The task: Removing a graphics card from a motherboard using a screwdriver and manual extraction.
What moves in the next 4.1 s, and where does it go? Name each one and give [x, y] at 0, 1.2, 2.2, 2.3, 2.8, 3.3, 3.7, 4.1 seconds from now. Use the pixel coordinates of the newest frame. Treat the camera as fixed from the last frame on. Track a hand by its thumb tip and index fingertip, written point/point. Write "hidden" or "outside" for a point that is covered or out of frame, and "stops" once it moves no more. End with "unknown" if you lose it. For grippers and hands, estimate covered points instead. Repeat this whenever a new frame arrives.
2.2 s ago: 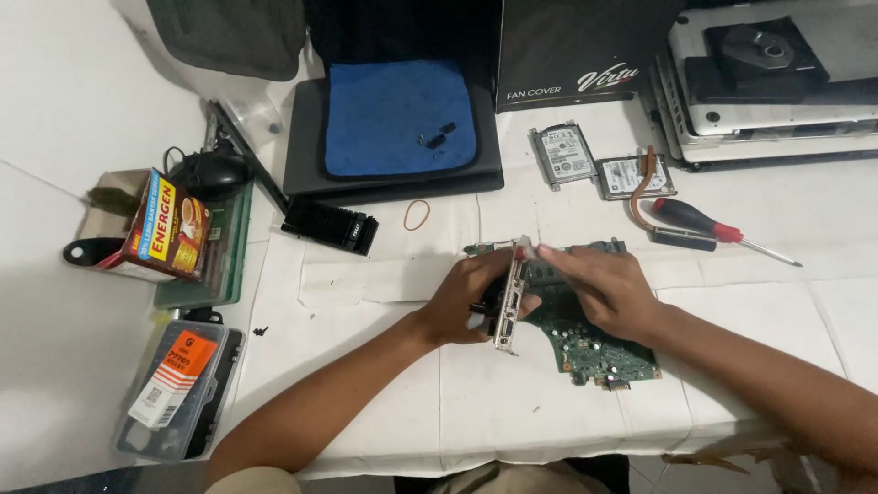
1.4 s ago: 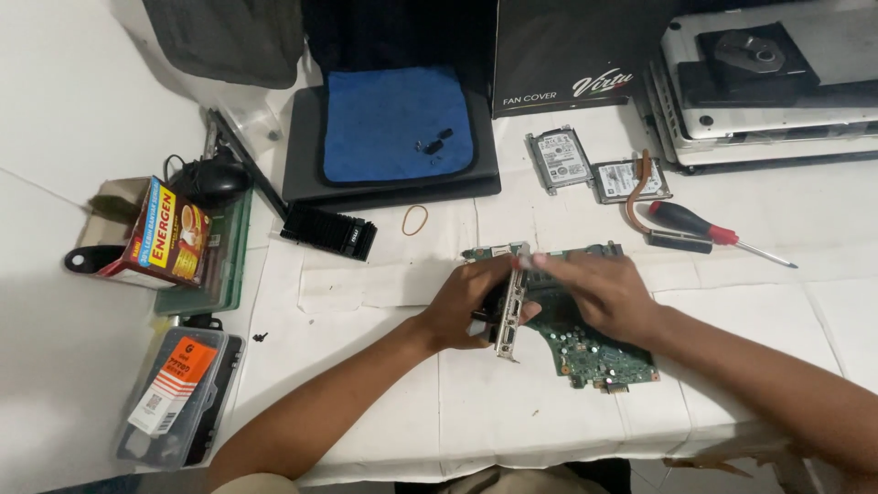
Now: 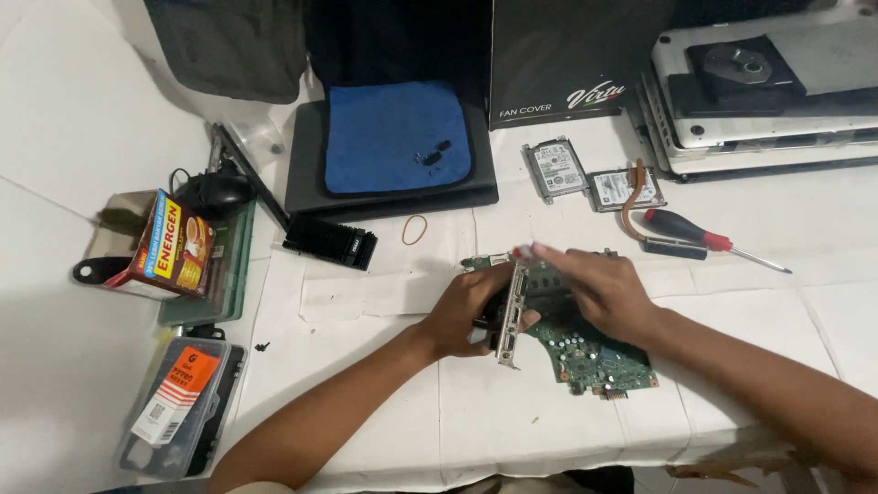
toothbrush with red and white bristles: [530, 252] [517, 325] [527, 280] stops
left hand: [531, 321]/[527, 299] [513, 339]/[519, 297] [530, 319]/[522, 301] stops
right hand: [561, 273]/[532, 250] [557, 313]/[519, 319] [567, 286]/[531, 275] stops

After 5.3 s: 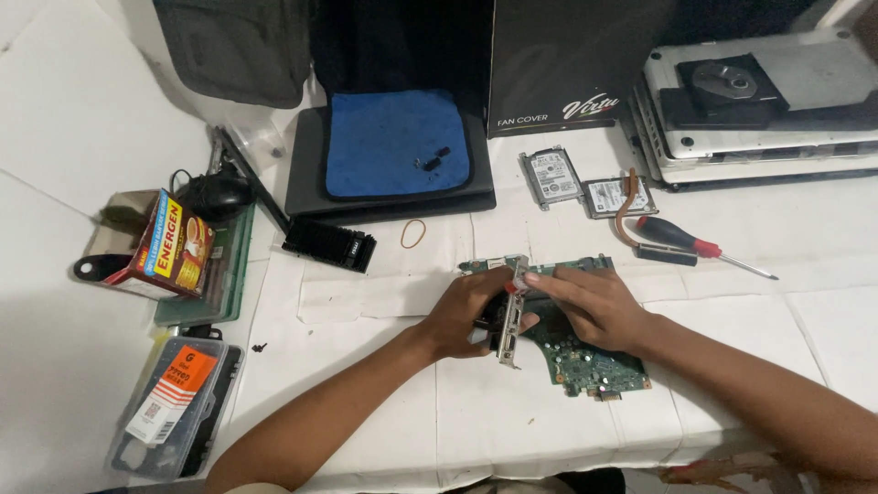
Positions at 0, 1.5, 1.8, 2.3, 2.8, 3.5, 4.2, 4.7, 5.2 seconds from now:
toothbrush with red and white bristles: [523, 284] [543, 271] [545, 281] [550, 288] [548, 325] [547, 327] [546, 343] [556, 286] [551, 325]
left hand: [533, 320]/[516, 304] [527, 322]/[520, 302] [523, 329]/[523, 299] [522, 339]/[527, 297] [508, 355]/[528, 294] [509, 352]/[528, 298] [511, 350]/[528, 296] [516, 343]/[529, 297] [508, 351]/[530, 300]
right hand: [561, 290]/[528, 275] [562, 270]/[548, 266] [562, 279]/[558, 280] [560, 284]/[566, 290] [549, 339]/[556, 319] [542, 338]/[558, 319] [544, 365]/[554, 333] [559, 290]/[574, 282] [543, 344]/[562, 317]

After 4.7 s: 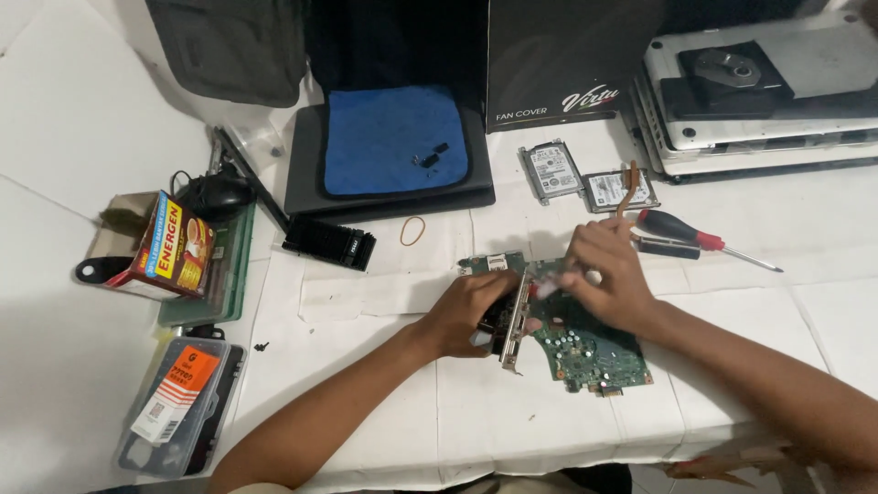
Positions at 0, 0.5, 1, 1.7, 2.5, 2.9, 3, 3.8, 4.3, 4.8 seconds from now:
toothbrush with red and white bristles: [556, 283] [552, 322] [562, 279] [570, 268] [560, 321] [554, 314] [563, 273] [554, 315] [562, 285] [555, 318]
left hand: [516, 341]/[529, 293] [508, 348]/[530, 297] [506, 354]/[528, 299] [508, 360]/[522, 302] [506, 360]/[524, 300] [508, 363]/[528, 300] [508, 353]/[526, 298] [510, 363]/[527, 304] [507, 356]/[527, 301] [500, 359]/[525, 299]
right hand: [559, 286]/[574, 278] [543, 340]/[562, 314] [552, 292]/[572, 273] [555, 276]/[585, 255] [546, 342]/[565, 302] [542, 330]/[561, 297] [562, 279]/[580, 256] [538, 336]/[556, 298] [553, 300]/[569, 267] [542, 344]/[559, 302]

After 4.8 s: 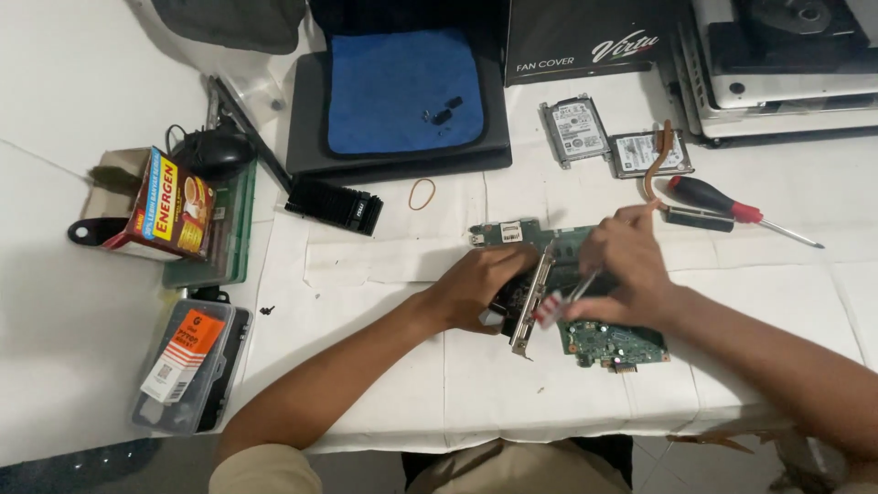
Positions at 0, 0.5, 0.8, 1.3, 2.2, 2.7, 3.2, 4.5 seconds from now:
toothbrush with red and white bristles: [573, 294] [592, 236] [585, 250] [572, 280] [578, 260] [573, 282] [577, 279] [594, 231]
left hand: [512, 333]/[541, 271] [513, 331]/[545, 268] [514, 333]/[545, 269] [514, 338]/[549, 278] [510, 325]/[544, 271] [514, 322]/[542, 271] [517, 332]/[541, 273] [529, 326]/[543, 275]
right hand: [559, 321]/[578, 276] [585, 246]/[610, 220] [578, 260]/[601, 232] [554, 299]/[577, 267] [567, 270]/[591, 243] [560, 296]/[587, 257] [561, 294]/[588, 251] [583, 233]/[608, 215]

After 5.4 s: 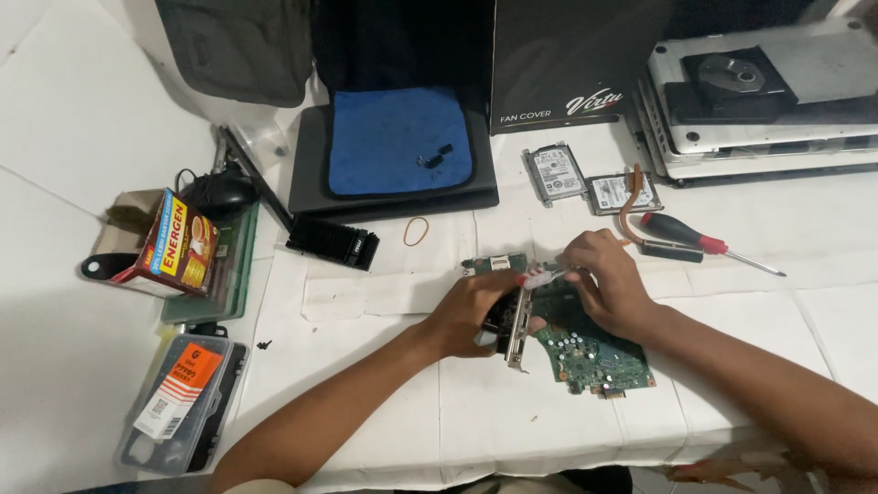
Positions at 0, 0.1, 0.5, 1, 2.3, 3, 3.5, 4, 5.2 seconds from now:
graphics card with metal bracket: [512, 320] [509, 315] [501, 309] [499, 307] [503, 306] [506, 312] [506, 315] [513, 320] [510, 321]
toothbrush with red and white bristles: [553, 276] [554, 264] [538, 275] [526, 284] [538, 279] [537, 298] [546, 276] [542, 301] [556, 260]
left hand: [534, 328]/[530, 298] [533, 329]/[527, 296] [531, 314]/[521, 294] [528, 312]/[514, 297] [529, 309]/[519, 296] [521, 322]/[520, 291] [527, 322]/[522, 293] [508, 344]/[529, 292] [505, 348]/[527, 298]
right hand: [566, 272]/[563, 261] [572, 267]/[563, 259] [572, 285]/[550, 271] [563, 289]/[531, 278] [558, 286]/[539, 271] [551, 298]/[548, 302] [560, 274]/[557, 279] [550, 299]/[555, 297] [568, 256]/[573, 268]

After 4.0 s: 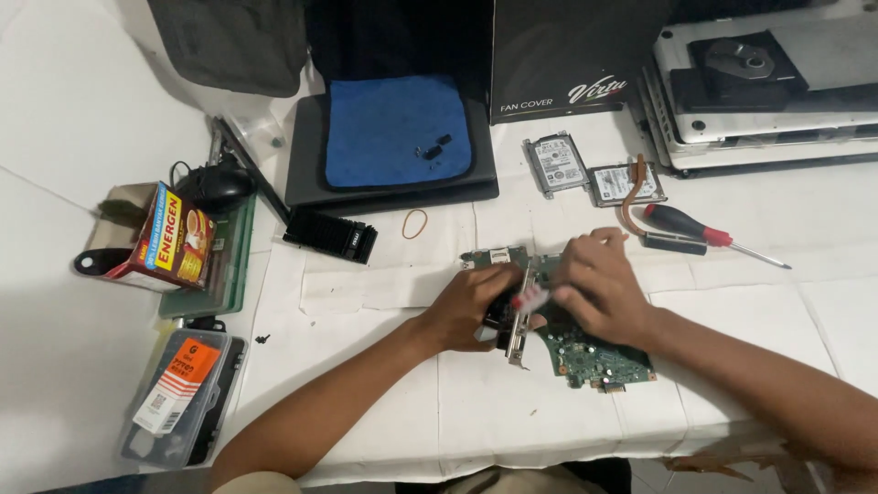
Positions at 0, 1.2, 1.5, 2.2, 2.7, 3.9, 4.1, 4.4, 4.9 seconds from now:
toothbrush with red and white bristles: [543, 295] [558, 254] [555, 280] [567, 261] [548, 316] [564, 273] [563, 269] [557, 288] [561, 278]
left hand: [509, 339]/[531, 286] [506, 343]/[528, 292] [509, 339]/[527, 290] [527, 342]/[534, 296] [513, 339]/[531, 293] [524, 342]/[537, 295] [515, 343]/[536, 291] stops
right hand: [552, 294]/[557, 291] [571, 250]/[575, 261] [560, 277]/[568, 281] [575, 253]/[581, 258] [550, 313]/[567, 307] [558, 277]/[578, 274] [562, 269]/[579, 268] [556, 287]/[573, 281] [556, 280]/[575, 274]

